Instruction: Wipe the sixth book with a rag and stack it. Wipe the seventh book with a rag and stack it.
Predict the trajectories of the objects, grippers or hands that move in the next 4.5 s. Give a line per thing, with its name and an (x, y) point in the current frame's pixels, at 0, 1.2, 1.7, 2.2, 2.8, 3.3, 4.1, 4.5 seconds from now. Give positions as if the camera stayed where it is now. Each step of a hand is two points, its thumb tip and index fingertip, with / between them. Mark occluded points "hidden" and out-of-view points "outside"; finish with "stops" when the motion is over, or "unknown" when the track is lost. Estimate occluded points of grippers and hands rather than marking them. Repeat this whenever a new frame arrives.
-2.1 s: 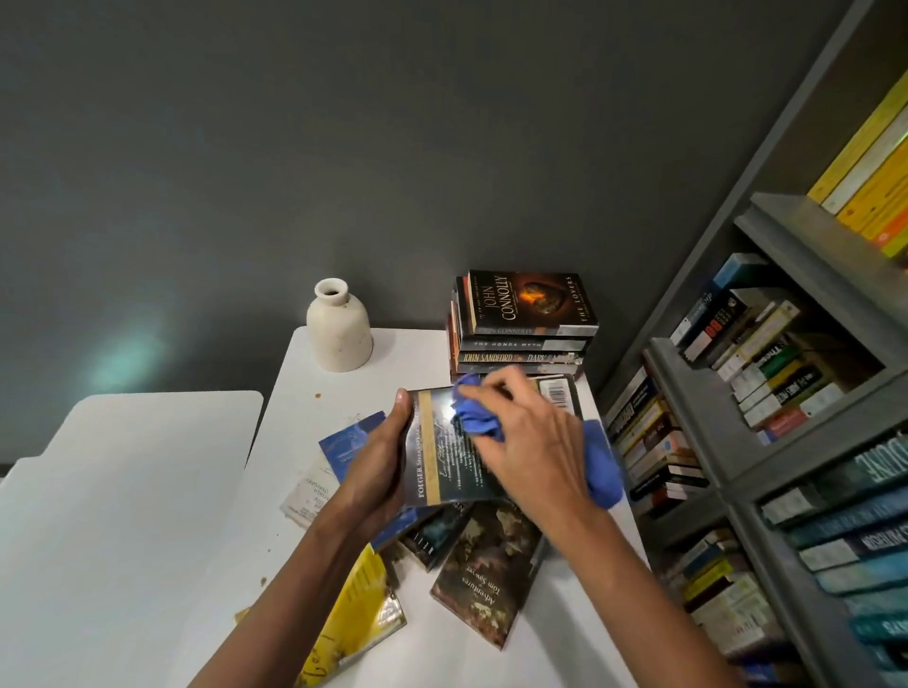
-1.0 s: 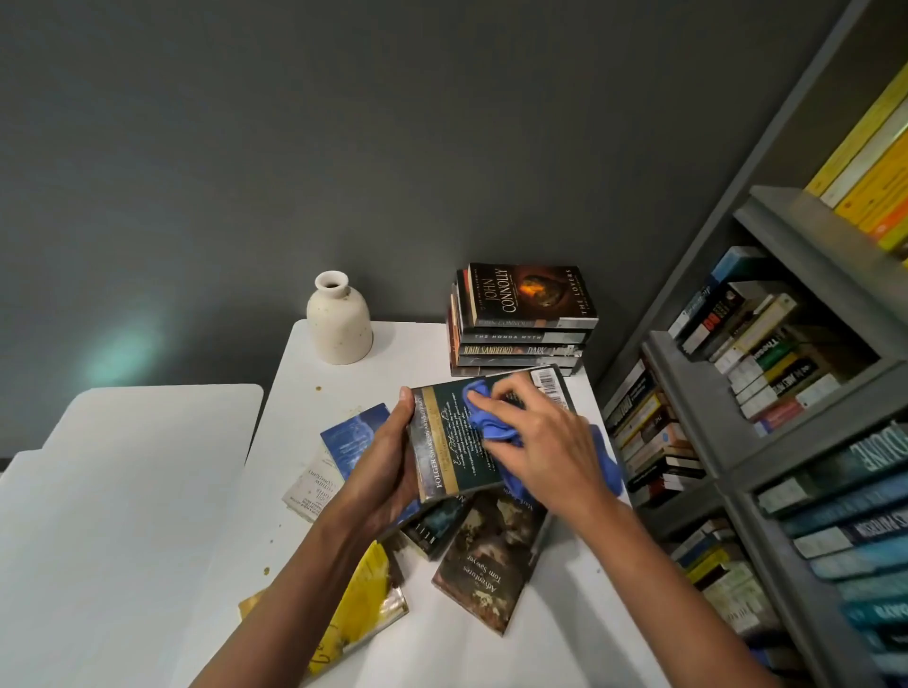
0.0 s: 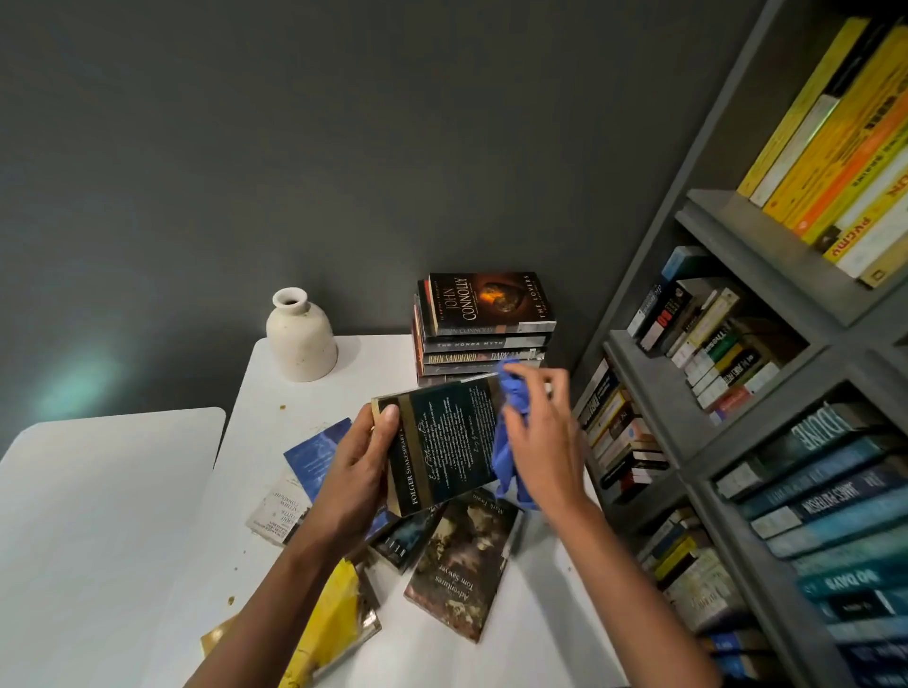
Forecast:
dark green Henry VI paperback: (457, 440) (489, 392) (502, 328) (503, 293) stops
blue cloth rag: (511, 433) (566, 454) (577, 391) (573, 339) (567, 340) (571, 315) (544, 380) (516, 490)
left hand: (395, 413)/(420, 408) (432, 414)/(444, 428) (458, 341)/(466, 344) (468, 304)/(456, 309) (472, 324)/(461, 298) (471, 321)/(453, 310) (443, 347)/(433, 333) (342, 504)/(345, 500)
right hand: (502, 401)/(505, 369) (547, 394)/(527, 399) (548, 350)/(555, 357) (548, 298)/(562, 315) (540, 315)/(555, 316) (551, 288)/(574, 284) (524, 342)/(517, 334) (489, 441)/(489, 449)

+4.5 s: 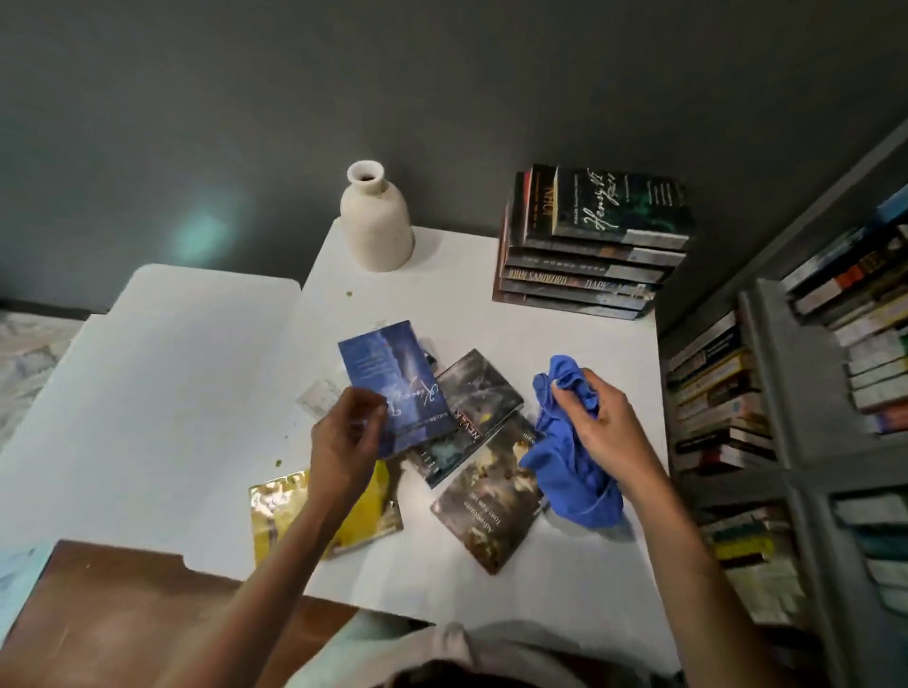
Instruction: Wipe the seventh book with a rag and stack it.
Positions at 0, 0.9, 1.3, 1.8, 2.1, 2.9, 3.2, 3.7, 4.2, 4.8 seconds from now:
blue King John paperback: (397, 389) (401, 387) (380, 378) (386, 368) (391, 345) (369, 334) (380, 338) (381, 333) (389, 325) (391, 336)
blue cloth rag: (572, 451) (436, 513) (452, 524) (454, 495) (433, 497) (433, 430) (400, 396) (424, 373) (433, 393) (428, 366)
left hand: (381, 411)/(383, 409) (380, 430)/(382, 456) (313, 406)/(333, 404) (251, 298)/(313, 315) (226, 334)/(329, 320) (276, 296)/(324, 283) (290, 297)/(334, 289) (296, 288)/(336, 282) (316, 288)/(353, 279) (306, 289)/(351, 288)
right hand: (555, 388)/(552, 397) (408, 441)/(446, 416) (405, 438)/(415, 452) (447, 384)/(433, 375) (442, 382)/(429, 394) (413, 367)/(431, 358) (391, 399)/(392, 361) (414, 382)/(424, 348) (421, 386)/(429, 334) (414, 370)/(426, 333)

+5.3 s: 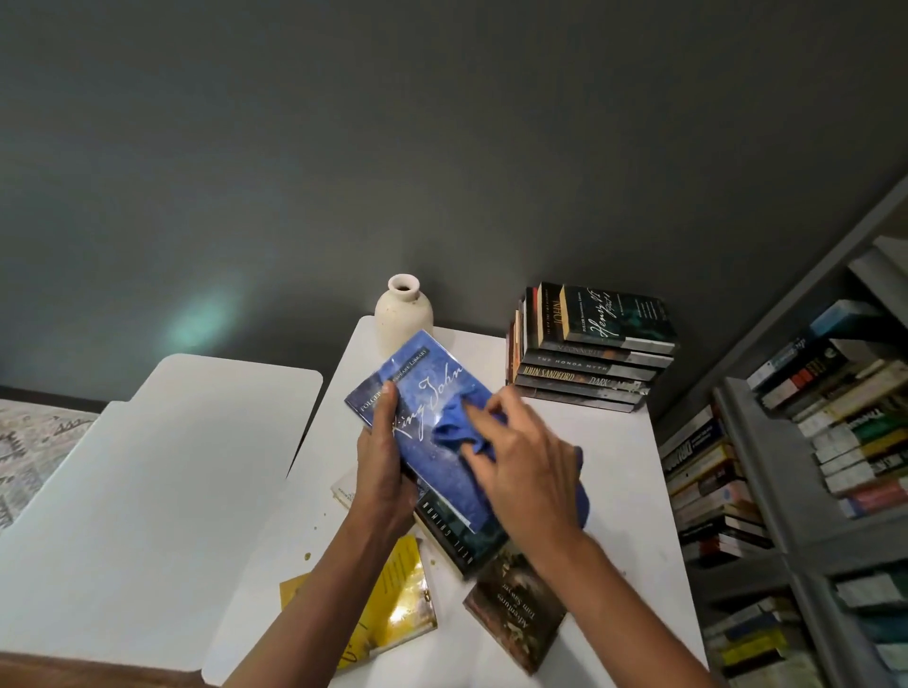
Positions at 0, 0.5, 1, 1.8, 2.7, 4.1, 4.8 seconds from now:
blue King John paperback: (443, 426) (446, 422) (449, 420) (465, 410) (469, 418) (470, 426) (469, 417)
blue cloth rag: (471, 428) (453, 478) (474, 438) (449, 486) (486, 487) (455, 513) (459, 490)
left hand: (401, 379)/(416, 383) (406, 385)/(429, 385) (415, 376)/(438, 380) (428, 371)/(449, 382) (426, 383)/(465, 386) (394, 376)/(457, 391) (397, 367)/(456, 379)
right hand: (458, 452)/(463, 408) (450, 488)/(446, 441) (459, 454)/(463, 410) (436, 489)/(422, 447) (465, 463)/(460, 421) (426, 497)/(408, 446) (442, 459)/(432, 411)

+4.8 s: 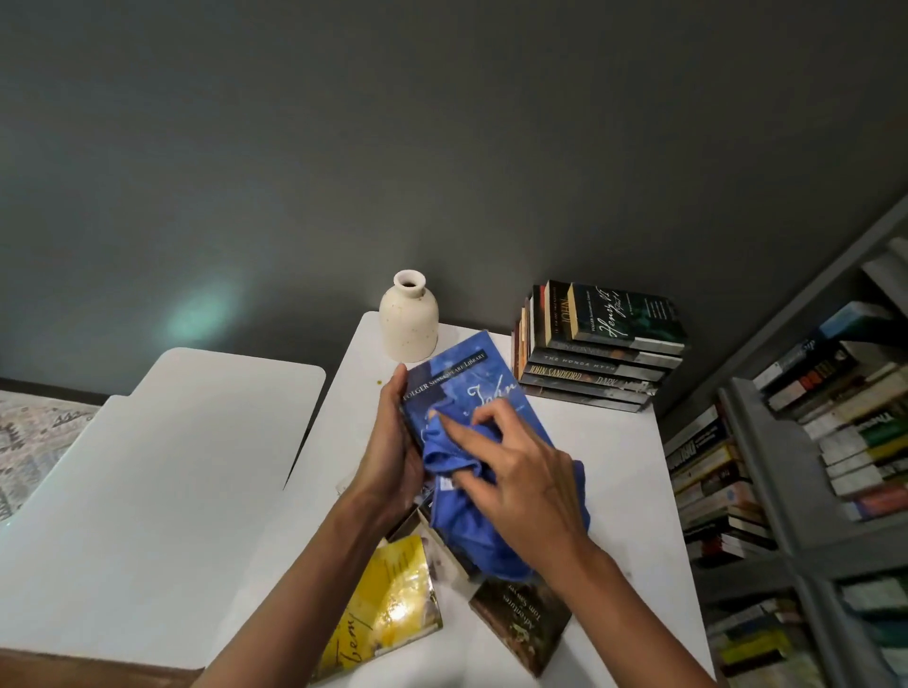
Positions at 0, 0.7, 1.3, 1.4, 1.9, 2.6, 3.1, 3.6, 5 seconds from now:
blue King John paperback: (480, 418) (481, 409) (488, 425) (489, 432) (530, 451) (512, 431) (504, 439) (492, 424) (505, 428)
blue cloth rag: (471, 494) (488, 468) (508, 474) (494, 448) (483, 434) (460, 442) (451, 470) (497, 520) (589, 473)
left hand: (408, 367)/(466, 379) (411, 355)/(470, 355) (423, 370)/(476, 371) (444, 372)/(487, 374) (457, 380)/(503, 381) (433, 377)/(483, 382) (415, 378)/(470, 386) (428, 380)/(469, 377) (441, 368)/(460, 385)
right hand: (454, 462)/(443, 413) (467, 410)/(467, 348) (511, 402)/(519, 352) (492, 381)/(505, 331) (469, 388)/(485, 342) (450, 417)/(452, 374) (442, 460)/(422, 405) (486, 521)/(475, 471) (567, 413)/(562, 406)

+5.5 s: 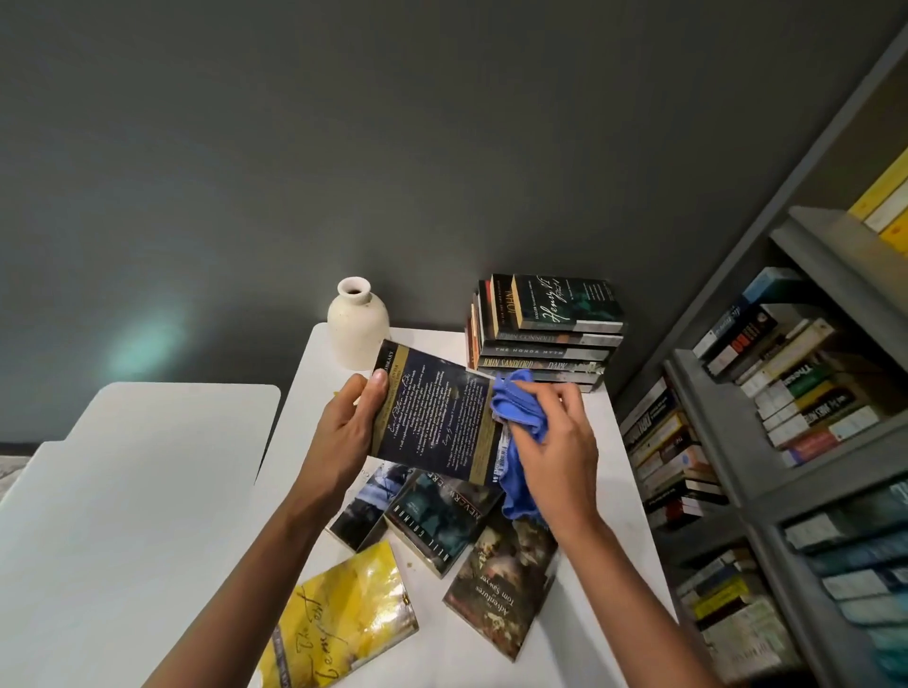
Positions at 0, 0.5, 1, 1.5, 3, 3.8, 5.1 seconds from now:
blue King John paperback: (451, 417) (455, 427) (437, 400) (435, 402) (457, 407) (467, 406) (452, 394)
blue cloth rag: (519, 433) (473, 396) (471, 446) (526, 433) (436, 378) (499, 428) (546, 476)
left hand: (378, 378)/(395, 393) (384, 373)/(406, 388) (361, 355)/(388, 374) (360, 355)/(389, 372) (380, 378)/(411, 373) (405, 404)/(423, 386) (395, 384)/(396, 398)
right hand: (511, 415)/(514, 384) (462, 404)/(456, 361) (465, 463)/(446, 416) (513, 420)/(505, 374) (404, 363)/(405, 327) (404, 409)/(404, 371) (546, 398)/(550, 445)

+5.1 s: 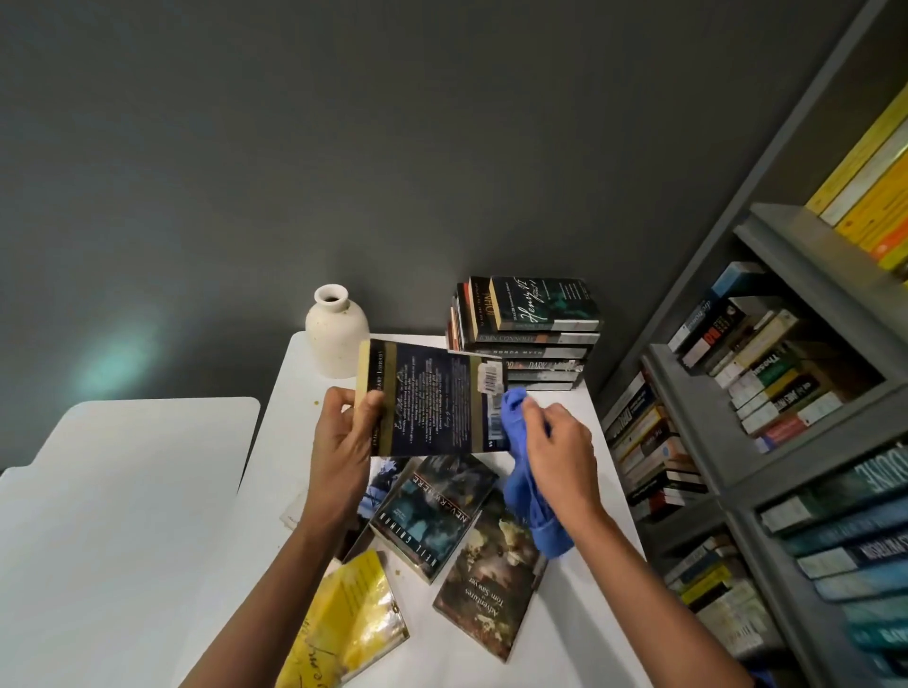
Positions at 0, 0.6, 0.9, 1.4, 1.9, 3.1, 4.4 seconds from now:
blue King John paperback: (431, 399) (451, 421) (441, 406) (447, 436) (444, 439) (462, 382) (549, 283)
blue cloth rag: (528, 475) (521, 502) (505, 508) (478, 396) (446, 369) (516, 486) (620, 352)
left hand: (373, 391)/(376, 405) (450, 411)/(423, 396) (417, 360)/(399, 361) (420, 385)/(426, 389) (415, 390)/(419, 385) (368, 376)/(401, 390) (510, 279)/(501, 289)
right hand: (525, 398)/(530, 445) (500, 409)/(477, 442) (479, 402)/(442, 446) (456, 366)/(469, 360) (437, 365)/(440, 359) (506, 394)/(495, 415) (596, 285)/(595, 300)

